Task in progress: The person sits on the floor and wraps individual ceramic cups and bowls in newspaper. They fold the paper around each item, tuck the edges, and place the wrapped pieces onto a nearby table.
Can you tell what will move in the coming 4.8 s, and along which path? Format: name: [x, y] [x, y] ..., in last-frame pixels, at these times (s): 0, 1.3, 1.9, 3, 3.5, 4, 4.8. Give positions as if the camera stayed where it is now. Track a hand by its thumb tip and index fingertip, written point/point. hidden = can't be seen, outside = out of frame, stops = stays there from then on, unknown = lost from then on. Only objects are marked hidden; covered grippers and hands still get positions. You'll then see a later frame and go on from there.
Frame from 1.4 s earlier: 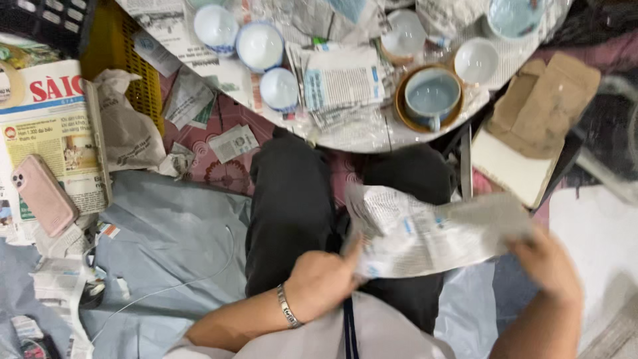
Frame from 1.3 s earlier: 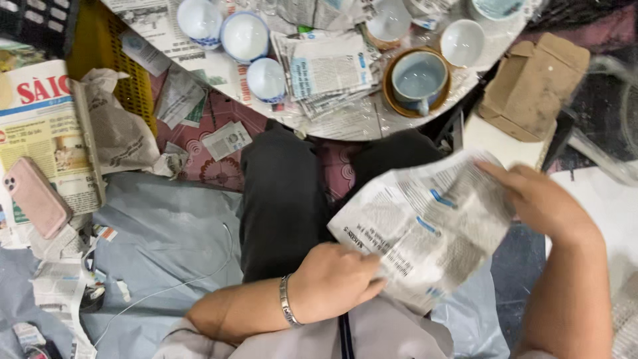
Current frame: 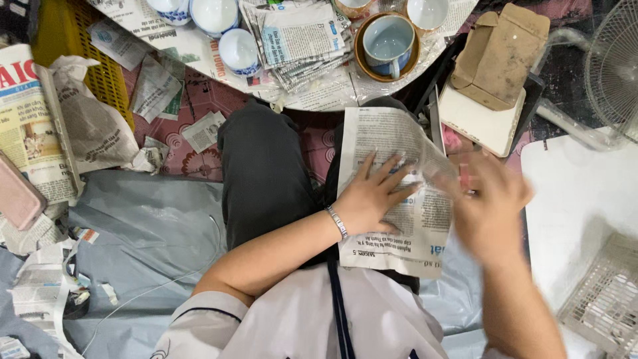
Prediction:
newspaper sheet: [394, 194] [372, 185] [380, 178] [409, 208] [410, 179] [395, 171] [406, 184]
blue and white ceramic cup: [169, 7] [153, 12] [392, 222] [408, 231] hidden hidden hidden
left hand: [396, 235]/[417, 187] [179, 39]/[168, 45] [385, 238]/[377, 234] [390, 255]/[382, 247] [408, 196]/[406, 182] [399, 167]/[411, 154] [387, 221]/[400, 177]
right hand: [449, 192]/[428, 178] [363, 233]/[373, 194] [384, 243]/[432, 192] [409, 249]/[412, 206] [388, 267]/[396, 261] [400, 223]/[412, 179] [413, 229]/[425, 175]

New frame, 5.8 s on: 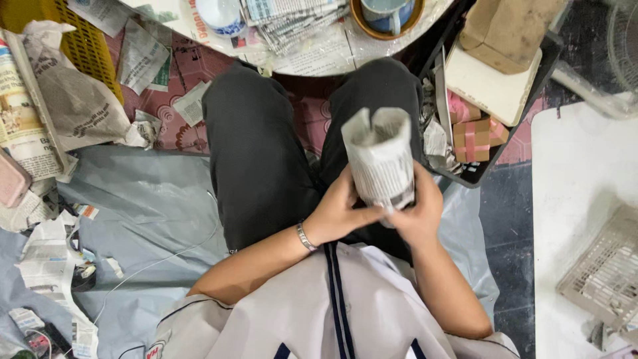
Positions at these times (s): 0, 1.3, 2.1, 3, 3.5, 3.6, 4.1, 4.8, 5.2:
newspaper sheet: [380, 163] [370, 208] [356, 180] [348, 168] [357, 176] [357, 172] [381, 156] [397, 183] [393, 182]
blue and white ceramic cup: hidden hidden hidden hidden hidden hidden [376, 151] [388, 167] [389, 166]
left hand: [384, 216]/[376, 157] [382, 256]/[380, 177] [365, 182]/[361, 150] [376, 195]/[384, 162] [392, 205]/[413, 189] [390, 205]/[410, 189] [391, 190]/[410, 184] [389, 220]/[371, 136] [383, 196]/[383, 124]
right hand: [377, 205]/[404, 159] [366, 272]/[370, 228] [338, 228]/[358, 183] [357, 214]/[378, 190] [385, 240]/[394, 147] [383, 238]/[399, 144] [383, 185]/[417, 128] [384, 179]/[399, 140] [380, 182]/[395, 143]

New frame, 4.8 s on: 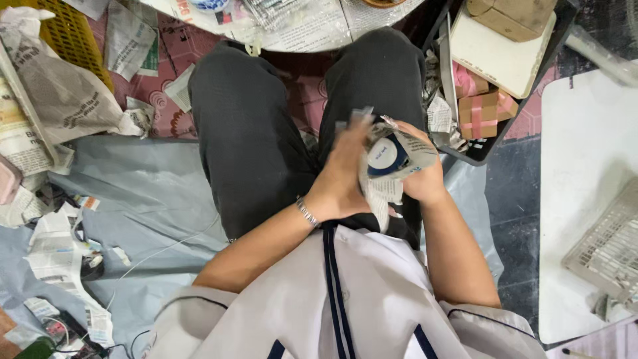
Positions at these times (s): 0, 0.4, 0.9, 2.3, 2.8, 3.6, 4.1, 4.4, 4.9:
newspaper sheet: [394, 172] [390, 171] [392, 170] [385, 156] [383, 148] [394, 149] [373, 152] [381, 157] [385, 148]
left hand: [387, 210]/[365, 124] [380, 186]/[378, 111] [388, 184]/[386, 124] [394, 182]/[386, 126] [398, 160]/[388, 127] [398, 161]/[387, 125] [392, 156]/[384, 117] [385, 175]/[387, 126] [367, 143]/[378, 95]
right hand: [381, 168]/[395, 128] [378, 172]/[392, 131] [386, 171]/[399, 129] [393, 160]/[414, 121] [409, 141]/[407, 110] [299, 218]/[263, 181] [373, 149]/[374, 116] [377, 169]/[380, 134] [364, 164]/[389, 131]

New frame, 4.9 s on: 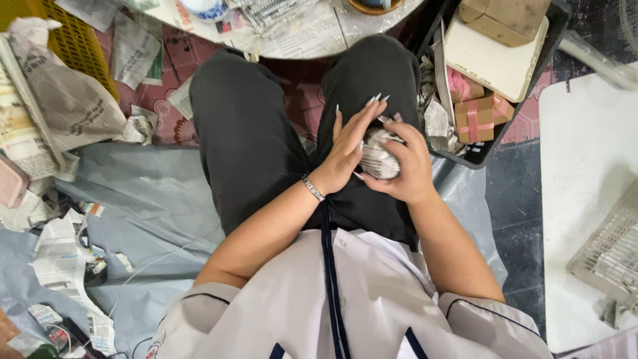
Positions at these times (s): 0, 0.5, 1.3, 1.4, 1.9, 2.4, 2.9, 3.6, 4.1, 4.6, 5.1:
newspaper sheet: [381, 156] [383, 155] [377, 157] [376, 153] [372, 151] [366, 140] [364, 144] [340, 154] [324, 68] outside outside
left hand: [362, 151]/[373, 103] [403, 197]/[364, 119] [383, 178]/[382, 126] [382, 173]/[383, 119] [387, 174]/[386, 119] [387, 198]/[354, 117] [385, 165]/[372, 121] [357, 166]/[348, 121] [345, 115]/[329, 29] outside outside
right hand: [361, 170]/[384, 139] [420, 146]/[385, 120] [401, 139]/[405, 123] [400, 153]/[413, 144] [356, 190]/[375, 157] [349, 167]/[376, 153] [345, 166]/[374, 154] [326, 176]/[346, 100] [339, 86]/[352, 42] outside outside

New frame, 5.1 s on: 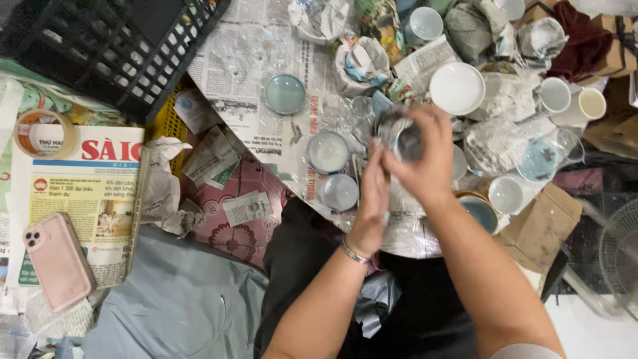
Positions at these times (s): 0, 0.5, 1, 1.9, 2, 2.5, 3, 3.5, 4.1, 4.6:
newspaper sheet: [401, 137] [365, 49] [368, 59] stops
newspaper sheet with blue headline: [399, 194] [399, 194] [399, 194] [399, 194] [399, 194] [399, 194] [399, 194] [447, 162] [452, 175] [408, 192]
left hand: [384, 214]/[378, 145] [386, 193]/[391, 157] [391, 190]/[398, 166] [404, 194]/[407, 173] [406, 193]/[408, 174] [398, 186]/[403, 174] [371, 178]/[383, 174] [416, 190]/[406, 171] [429, 191]/[402, 174] [438, 202]/[431, 185]
right hand: [385, 144]/[408, 113] [356, 70]/[367, 33] [361, 61]/[375, 19] [431, 64]/[435, 57] [427, 55]/[433, 41] [424, 43]/[429, 38] [407, 151]/[417, 137] [470, 194]/[486, 176] [506, 188]/[492, 195] [434, 202]/[431, 211]

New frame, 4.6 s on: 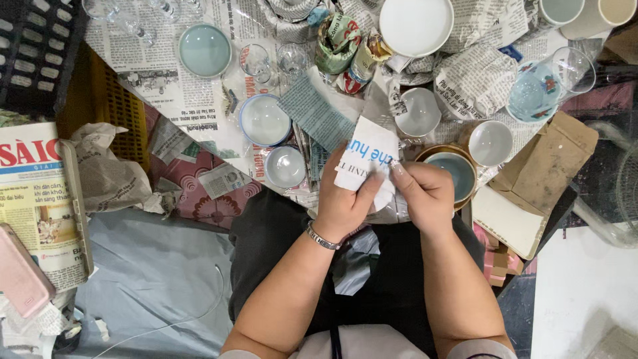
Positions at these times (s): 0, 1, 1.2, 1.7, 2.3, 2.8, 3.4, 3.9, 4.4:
newspaper sheet with blue headline: [371, 160] [394, 280] [403, 291] [447, 326] [438, 295] [432, 297] [448, 308] [424, 265] [431, 299]
shallow white bowl: [416, 23] [416, 23] [416, 23] [416, 23] [416, 23] [416, 23] [416, 23] [413, 25] [452, 198]
left hand: [390, 178]/[382, 156] [329, 250]/[337, 240] [356, 272]/[341, 240] outside/[444, 343] outside/[438, 314] outside/[447, 313] [443, 338]/[466, 313] [450, 348]/[461, 311] [440, 335]/[448, 303]
right hand: [397, 171]/[396, 180] [492, 284]/[481, 284] [484, 300]/[478, 299] [502, 300]/[520, 296] [442, 340]/[458, 315] [446, 340]/[467, 311] [541, 265]/[548, 242] [421, 52]/[409, 14] [450, 240]/[445, 213]

